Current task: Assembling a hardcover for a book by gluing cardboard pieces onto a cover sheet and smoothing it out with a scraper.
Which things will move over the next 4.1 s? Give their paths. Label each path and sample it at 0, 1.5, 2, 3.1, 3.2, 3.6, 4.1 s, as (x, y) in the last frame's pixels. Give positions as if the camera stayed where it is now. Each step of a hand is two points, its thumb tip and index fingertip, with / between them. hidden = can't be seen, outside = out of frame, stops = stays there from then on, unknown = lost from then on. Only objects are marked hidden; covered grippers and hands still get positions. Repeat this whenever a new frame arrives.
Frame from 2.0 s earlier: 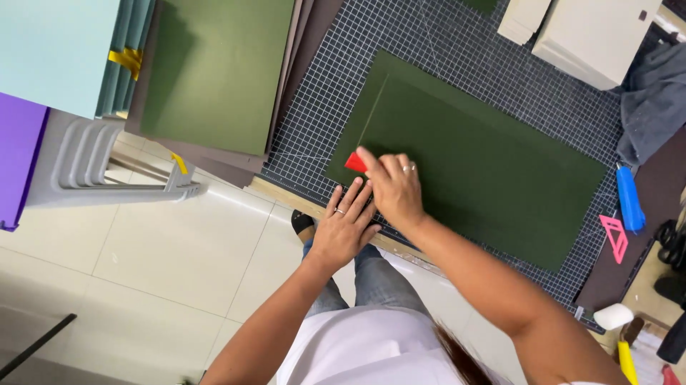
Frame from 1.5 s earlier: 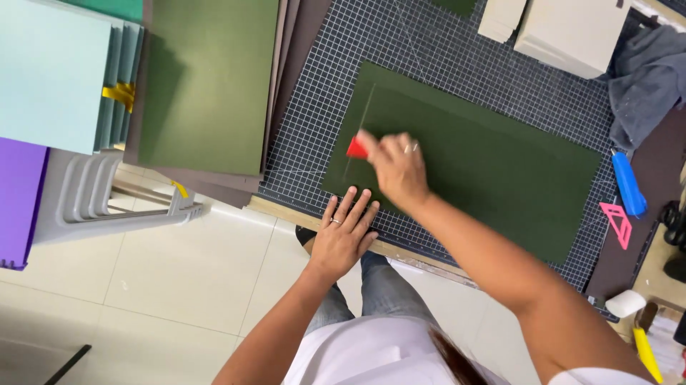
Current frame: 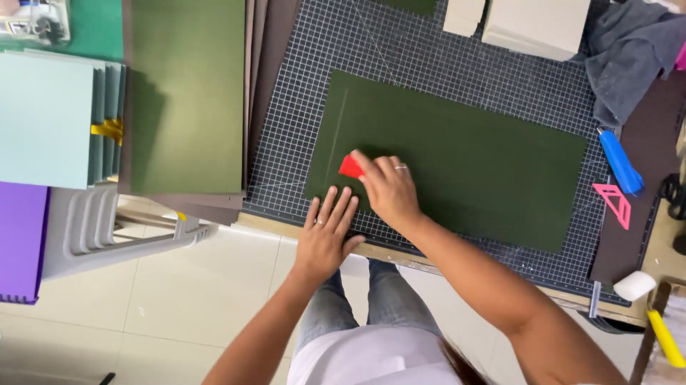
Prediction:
red plastic scraper: (353, 166) (353, 113) (372, 107) (424, 143) (416, 190) (446, 128) (465, 178)
left hand: (366, 239)/(357, 198) (354, 235)/(350, 204) (354, 235)/(350, 205) (407, 250)/(409, 221) (408, 251)/(409, 222) (410, 248)/(409, 222) (446, 258)/(449, 230)
right hand: (360, 177)/(355, 153) (360, 124)/(357, 97) (385, 116)/(378, 93) (429, 154)/(427, 130) (425, 198)/(417, 177) (457, 137)/(454, 116) (472, 188)/(471, 169)

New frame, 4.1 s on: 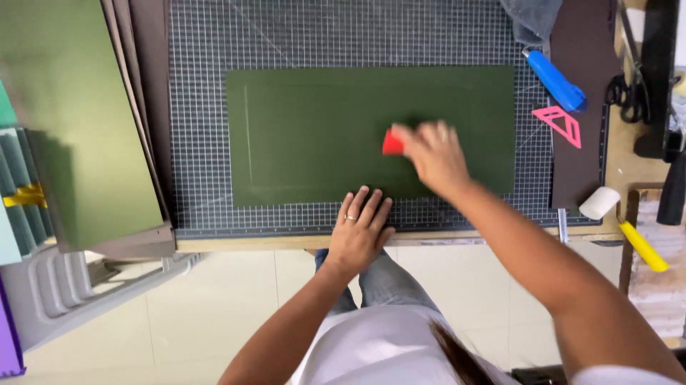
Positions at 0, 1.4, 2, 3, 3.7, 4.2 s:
red plastic scraper: (394, 142) (435, 170) (463, 98) (254, 160) (462, 149) (440, 144)
left hand: (396, 228)/(390, 199) (397, 223)/(395, 197) (309, 216)/(298, 188) (289, 227)/(280, 203) (257, 172)/(228, 146) (255, 142)/(222, 125)
right hand: (404, 150)/(397, 131) (446, 176)/(437, 160) (461, 108)/(482, 85) (258, 175)/(259, 148) (458, 154)/(483, 142) (435, 150)/(456, 137)

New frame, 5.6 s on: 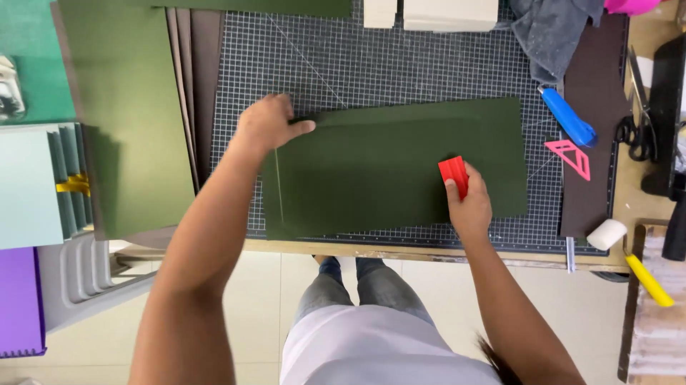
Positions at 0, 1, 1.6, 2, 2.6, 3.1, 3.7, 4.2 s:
red plastic scraper: (454, 174) (450, 174) (293, 204) (260, 147) (304, 137) (392, 198) (369, 136) (386, 222)
dark green book cover sheet: (394, 167) (384, 180) (381, 180) (376, 183) (383, 183) stops
left hand: (312, 130)/(289, 123) (267, 152)/(256, 139) (296, 245)/(292, 232) (277, 265)/(257, 257) (299, 268)/(289, 264) (304, 202)/(295, 197) (316, 203)/(309, 196) (320, 202)/(311, 198)
right hand: (449, 180)/(464, 164) (445, 180)/(461, 165) (303, 211)/(288, 192) (270, 153)/(257, 135) (307, 148)/(309, 121) (385, 206)/(401, 211) (362, 149)/(376, 155) (378, 230)/(391, 233)

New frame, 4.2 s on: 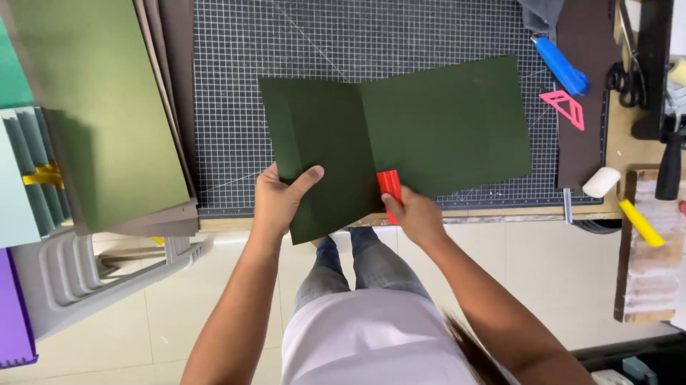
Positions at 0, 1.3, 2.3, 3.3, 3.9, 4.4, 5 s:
red plastic scraper: (390, 189) (413, 113) (410, 151) (416, 159) (411, 80) (463, 109) (407, 100)
dark green book cover sheet: (388, 142) (422, 132) (399, 141) (416, 134) (403, 135) stops
left hand: (326, 168)/(315, 166) (355, 161)/(345, 150) (325, 168)/(312, 156) (340, 163)/(331, 143) (313, 163)/(310, 150) (398, 199)/(396, 164) (421, 237)/(425, 207)
right hand: (383, 197)/(395, 200) (407, 126)/(418, 131) (405, 160)/(417, 168) (413, 169)/(420, 176) (408, 85)/(416, 101) (466, 124)/(474, 99) (411, 108)/(409, 85)

